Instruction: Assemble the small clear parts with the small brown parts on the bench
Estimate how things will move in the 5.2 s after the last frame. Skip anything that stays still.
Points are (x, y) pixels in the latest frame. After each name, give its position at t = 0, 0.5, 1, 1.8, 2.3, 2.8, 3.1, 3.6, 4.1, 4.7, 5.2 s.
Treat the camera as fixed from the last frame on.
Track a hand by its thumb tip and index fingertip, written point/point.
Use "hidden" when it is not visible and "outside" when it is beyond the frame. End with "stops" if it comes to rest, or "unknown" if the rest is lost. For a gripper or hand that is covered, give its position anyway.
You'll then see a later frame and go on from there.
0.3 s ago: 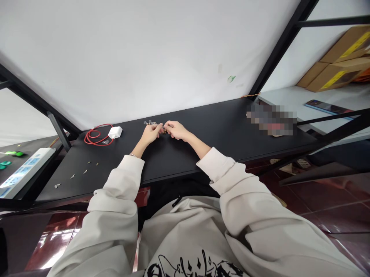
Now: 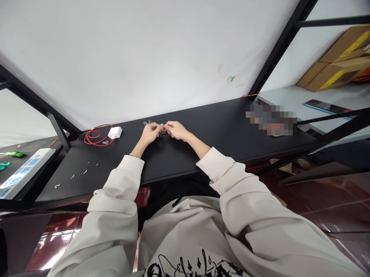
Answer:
left hand: (164, 125)/(162, 131) (164, 126)/(161, 127) (164, 127)/(161, 127) (165, 124)/(164, 123) (167, 127)/(166, 126) (166, 131)/(166, 130) (167, 134)/(167, 132) (169, 136)/(167, 133) (168, 136)/(168, 135) (156, 129)/(156, 126) (156, 130)/(157, 127)
right hand: (164, 126)/(166, 131) (166, 123)/(167, 127) (165, 123)/(167, 126) (170, 117)/(170, 121) (176, 114)/(176, 118) (175, 126)/(179, 126) (175, 131)/(178, 129) (171, 120)/(170, 120) (174, 118)/(174, 120) (177, 113)/(176, 118) (175, 117)/(177, 119)

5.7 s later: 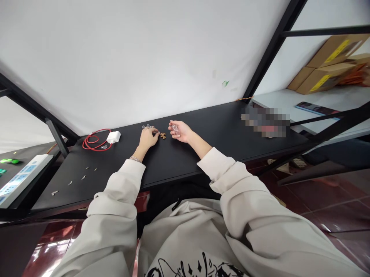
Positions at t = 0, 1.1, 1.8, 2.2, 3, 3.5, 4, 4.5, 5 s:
bunch of small clear parts: (175, 129) hidden hidden hidden (170, 135) (172, 131) stops
small clear part: (157, 132) (164, 130) (164, 130) (164, 130) (165, 128) hidden hidden hidden hidden
small clear part: hidden hidden hidden hidden hidden (152, 127) (152, 127) (153, 128) (160, 123)
left hand: (159, 133)/(159, 132) (167, 132)/(165, 132) (164, 132)/(161, 131) (164, 131)/(161, 130) (164, 130)/(163, 127) (150, 127)/(150, 126) (152, 131)/(151, 127) (154, 130)/(153, 130) (157, 124)/(157, 123)
right hand: (170, 121)/(172, 124) (164, 129)/(166, 133) (165, 127)/(169, 133) (164, 126)/(168, 133) (164, 124)/(164, 130) (168, 122)/(169, 126) (169, 122)/(166, 125) (170, 122)/(172, 127) (168, 126)/(166, 128)

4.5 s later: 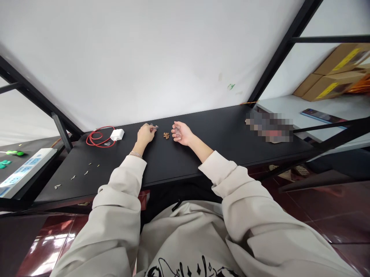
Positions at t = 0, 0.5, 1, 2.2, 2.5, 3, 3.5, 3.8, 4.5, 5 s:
small clear part: (156, 127) (163, 123) (167, 128) (167, 129) (167, 129) (167, 129) (167, 129) (166, 129) (171, 125) hidden
left hand: (157, 129)/(156, 129) (161, 123)/(161, 123) (165, 127)/(165, 127) (166, 128)/(166, 129) (166, 128)/(166, 129) (166, 128)/(166, 129) (167, 128)/(166, 129) (166, 128)/(165, 128) (164, 128)/(162, 129) (164, 135)/(165, 132)
right hand: (173, 123)/(175, 127) (171, 126)/(169, 128) (167, 126)/(166, 129) (168, 126)/(169, 132) (168, 126)/(169, 132) (168, 126)/(168, 131) (167, 126)/(167, 130) (166, 126)/(167, 130) (170, 124)/(170, 126) (170, 124)/(169, 128)

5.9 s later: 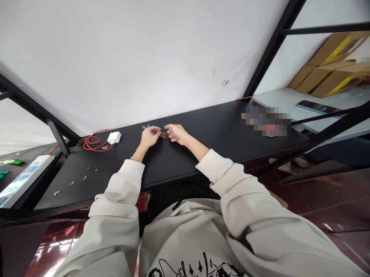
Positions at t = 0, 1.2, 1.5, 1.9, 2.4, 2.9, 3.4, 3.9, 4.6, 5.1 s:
left hand: (160, 133)/(161, 130) (162, 130)/(162, 129) (160, 129)/(160, 128) (147, 131)/(147, 127) (152, 132)/(151, 127) (151, 131)/(152, 130) stops

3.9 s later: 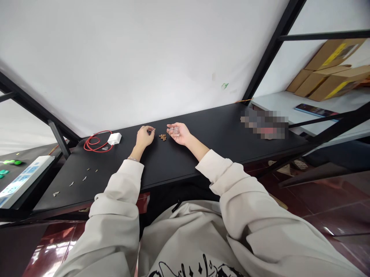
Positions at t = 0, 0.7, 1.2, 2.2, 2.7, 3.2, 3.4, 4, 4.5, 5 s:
bunch of small clear parts: (175, 131) (175, 132) (173, 134) (172, 135) stops
small clear part: (152, 130) (152, 130) (152, 130) (163, 128) stops
left hand: (153, 131)/(154, 130) (153, 131)/(154, 130) (153, 131)/(154, 131) (162, 130)/(162, 129) (162, 129)/(163, 130) (162, 128)/(163, 130) (163, 127)/(162, 131) (159, 123)/(160, 134) (161, 127)/(160, 131) (161, 129)/(160, 130)
right hand: (172, 126)/(169, 124) (170, 130)/(170, 125) (167, 132)/(168, 127) (168, 123)/(168, 129) (163, 127)/(165, 133) (163, 127)/(164, 132) (162, 127)/(165, 132) (161, 128)/(165, 132) (164, 127)/(166, 132) (165, 125)/(166, 132)

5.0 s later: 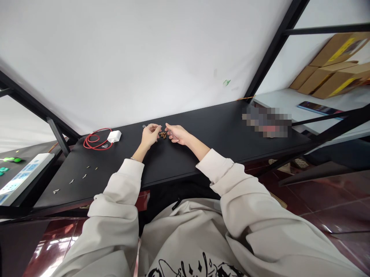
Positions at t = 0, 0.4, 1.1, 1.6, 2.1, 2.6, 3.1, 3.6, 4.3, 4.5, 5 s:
small clear part: hidden hidden hidden (148, 126) (149, 127) (154, 127) (160, 129) stops
left hand: (161, 126)/(160, 128) (164, 127)/(161, 126) (163, 126)/(163, 124) (152, 131)/(149, 126) (151, 130)/(151, 126) (153, 130)/(153, 130) (161, 130)/(161, 128) (165, 130)/(164, 128) (164, 130)/(163, 128) (164, 129)/(163, 127) (163, 126)/(163, 129)
right hand: (165, 123)/(166, 130) (165, 123)/(166, 130) (168, 121)/(166, 128) (170, 118)/(169, 124) (169, 119)/(169, 126) (164, 121)/(169, 129) (159, 129)/(166, 136) (160, 128)/(167, 136) (162, 125)/(167, 134) stops

